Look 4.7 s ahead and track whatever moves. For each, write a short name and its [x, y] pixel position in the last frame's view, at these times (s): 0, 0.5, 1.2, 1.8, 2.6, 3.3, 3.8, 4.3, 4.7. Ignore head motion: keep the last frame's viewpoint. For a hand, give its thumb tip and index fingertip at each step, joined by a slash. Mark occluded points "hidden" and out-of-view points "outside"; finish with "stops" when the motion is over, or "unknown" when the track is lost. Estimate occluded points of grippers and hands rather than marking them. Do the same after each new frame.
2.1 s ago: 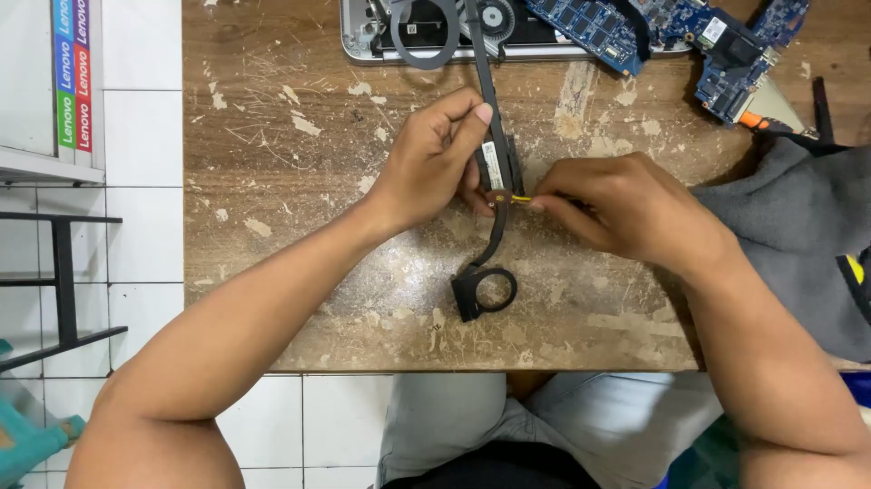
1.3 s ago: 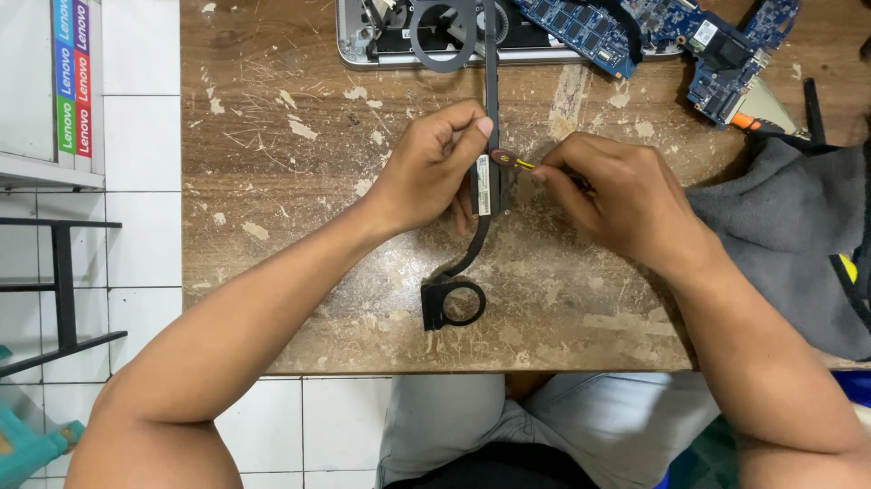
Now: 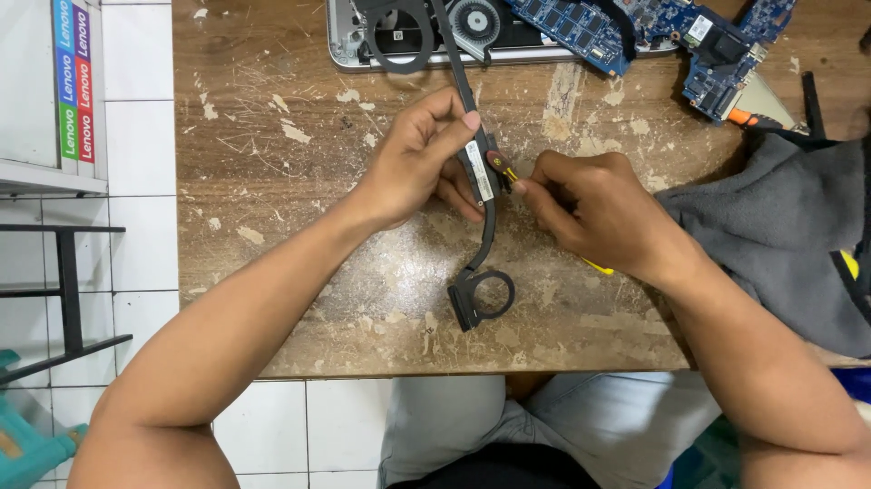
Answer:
black laptop heatsink with heat pipe: [480, 163] [491, 171] [487, 154] [473, 132] [478, 147] [481, 157] stops
small yellow-handled brush: [517, 182] [519, 171] [517, 169] [514, 188] [517, 191] [511, 202] [507, 215] [505, 224] [504, 213]
left hand: [481, 124]/[475, 146] [493, 179]/[493, 151] [493, 156]/[481, 142] [480, 137]/[463, 119] [488, 141]/[469, 134] [493, 151]/[479, 147] [494, 152]/[481, 145] stops
right hand: [522, 192]/[546, 210] [525, 179]/[538, 199] [522, 178]/[527, 193] [519, 195]/[527, 204] [527, 196]/[533, 196] [517, 209]/[521, 200] [514, 224]/[517, 215] [512, 233]/[521, 226] [511, 224]/[516, 214]

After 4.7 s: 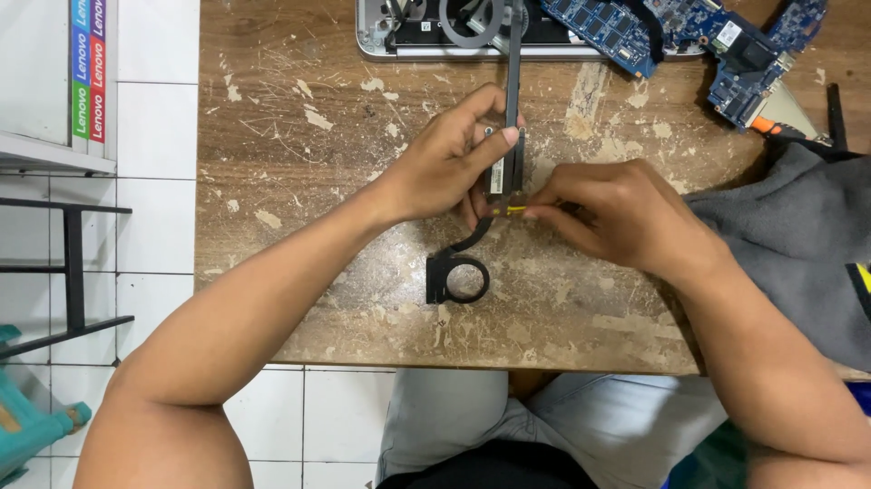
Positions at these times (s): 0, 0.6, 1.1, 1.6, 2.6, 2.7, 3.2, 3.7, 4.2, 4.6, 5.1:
black laptop heatsink with heat pipe: [505, 158] [505, 157] [502, 153] [501, 143] [491, 95] [493, 96] [515, 95] [512, 88] [507, 81] [505, 80] [497, 74]
small yellow-handled brush: [524, 209] [525, 198] [527, 192] [528, 185] [544, 166] [544, 168] [545, 164] [536, 175] [527, 190] [539, 164] [510, 211]
left hand: [516, 143]/[512, 141] [517, 145]/[515, 141] [513, 141]/[517, 133] [512, 130]/[516, 123] [511, 125]/[507, 97] [510, 123]/[498, 116] [520, 136]/[504, 77] [513, 137]/[486, 66] [509, 126]/[476, 59] [506, 127]/[479, 59] [504, 116]/[504, 76]
right hand: [530, 220]/[537, 210] [530, 207]/[537, 201] [533, 198]/[543, 192] [533, 190]/[552, 191] [547, 174]/[557, 173] [546, 176]/[559, 175] [549, 173]/[563, 174] [544, 186]/[554, 184] [532, 199]/[538, 193] [548, 167]/[554, 176] [517, 216]/[533, 214]

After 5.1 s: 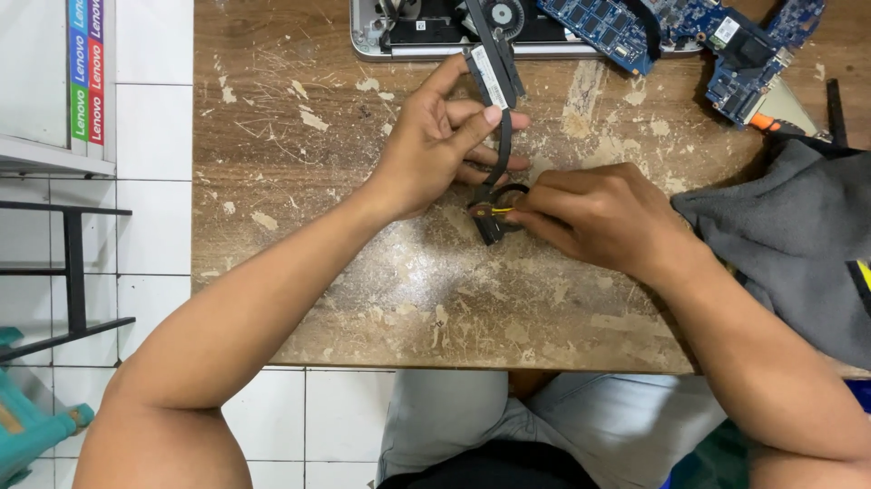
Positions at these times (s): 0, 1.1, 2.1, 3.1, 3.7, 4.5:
black laptop heatsink with heat pipe: [494, 72] [508, 73] [508, 71] [511, 73] [515, 74] [525, 87]
small yellow-handled brush: [509, 211] [513, 225] [521, 238] [513, 205] [548, 193] [549, 202]
left hand: [502, 114]/[501, 74] [512, 155]/[470, 48] [507, 157]/[473, 50] [505, 160]/[478, 51] [511, 161]/[490, 47] [506, 169]/[520, 64]
right hand: [515, 215]/[532, 213] [521, 227]/[538, 216] [530, 236]/[542, 227] [521, 211]/[541, 210] [553, 199]/[571, 194] [556, 207]/[565, 200]

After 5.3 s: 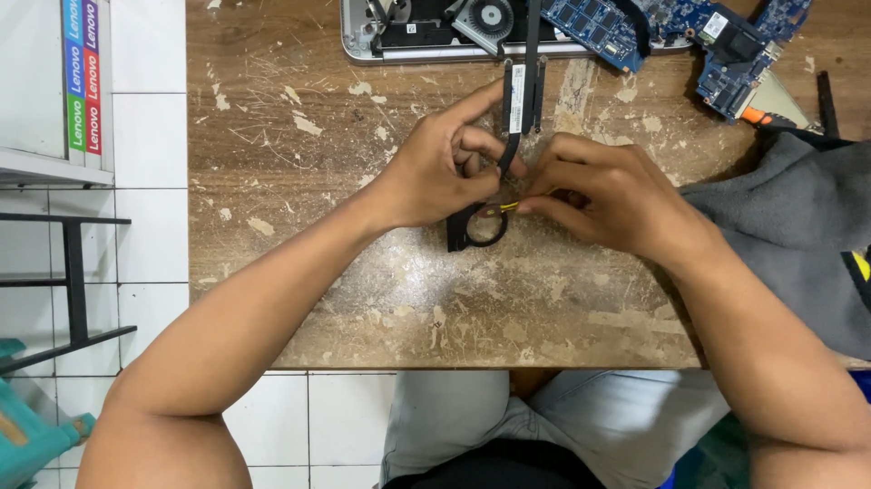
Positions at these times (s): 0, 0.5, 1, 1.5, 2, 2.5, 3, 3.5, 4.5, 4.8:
small yellow-handled brush: [517, 205] [495, 211] [478, 220] [479, 234] [483, 236] [506, 235] [514, 232] [520, 224] [519, 210] [519, 206]
right hand: [521, 216]/[527, 199] [499, 220]/[516, 205] [482, 227]/[501, 218] [484, 236]/[508, 228] [489, 239]/[508, 229] [515, 238]/[531, 231] [521, 236]/[546, 229] [526, 229]/[547, 220] [524, 220]/[529, 204] [525, 216]/[531, 205]

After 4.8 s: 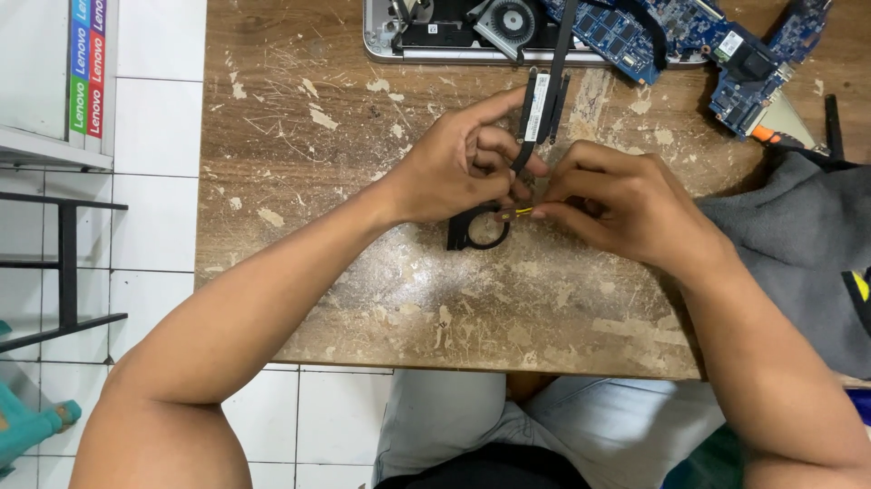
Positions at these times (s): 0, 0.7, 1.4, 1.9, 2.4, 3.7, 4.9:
small yellow-handled brush: [531, 211] [495, 207] [496, 213] [492, 238] [503, 211] [502, 239] [522, 220]
right hand: [536, 220]/[543, 210] [498, 213]/[517, 203] [499, 221]/[516, 210] [495, 244]/[513, 235] [506, 216]/[522, 205] [508, 239]/[525, 232] [526, 226]/[538, 217]

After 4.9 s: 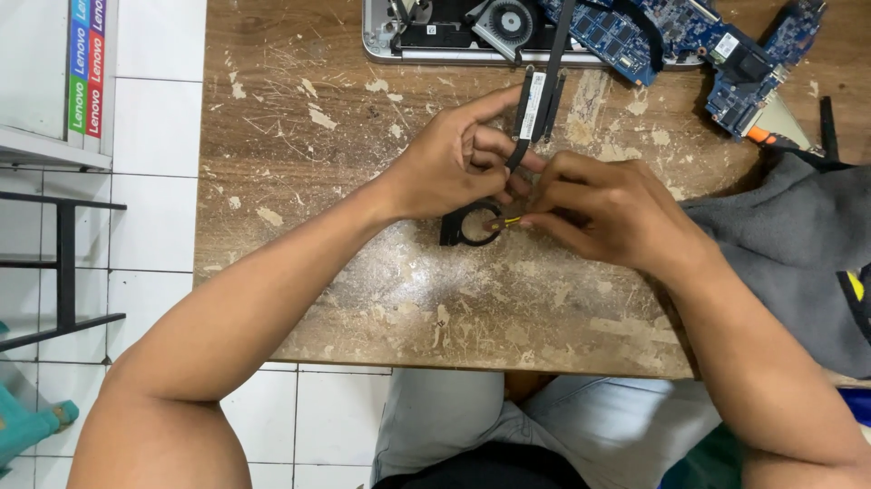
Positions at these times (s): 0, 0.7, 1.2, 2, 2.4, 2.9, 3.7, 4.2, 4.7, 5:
small yellow-handled brush: [520, 220] [491, 218] [491, 207] [476, 221] [478, 214] [485, 206] [488, 222] [492, 210] [510, 204] [505, 211]
left hand: [508, 181]/[526, 84] [505, 181]/[524, 88] [505, 180]/[524, 87] [507, 180]/[529, 91] [504, 178]/[522, 89] [499, 177]/[525, 84] [526, 154]/[525, 74] [528, 154]/[523, 74] [523, 160]/[519, 85] [516, 157]/[523, 96]
right hand: [524, 226]/[535, 217] [494, 222]/[516, 212] [491, 212]/[516, 205] [477, 229]/[503, 223] [475, 221]/[503, 216] [492, 210]/[504, 212] [496, 227]/[503, 216] [496, 217]/[511, 210] [514, 211]/[526, 202] [513, 209]/[527, 211]

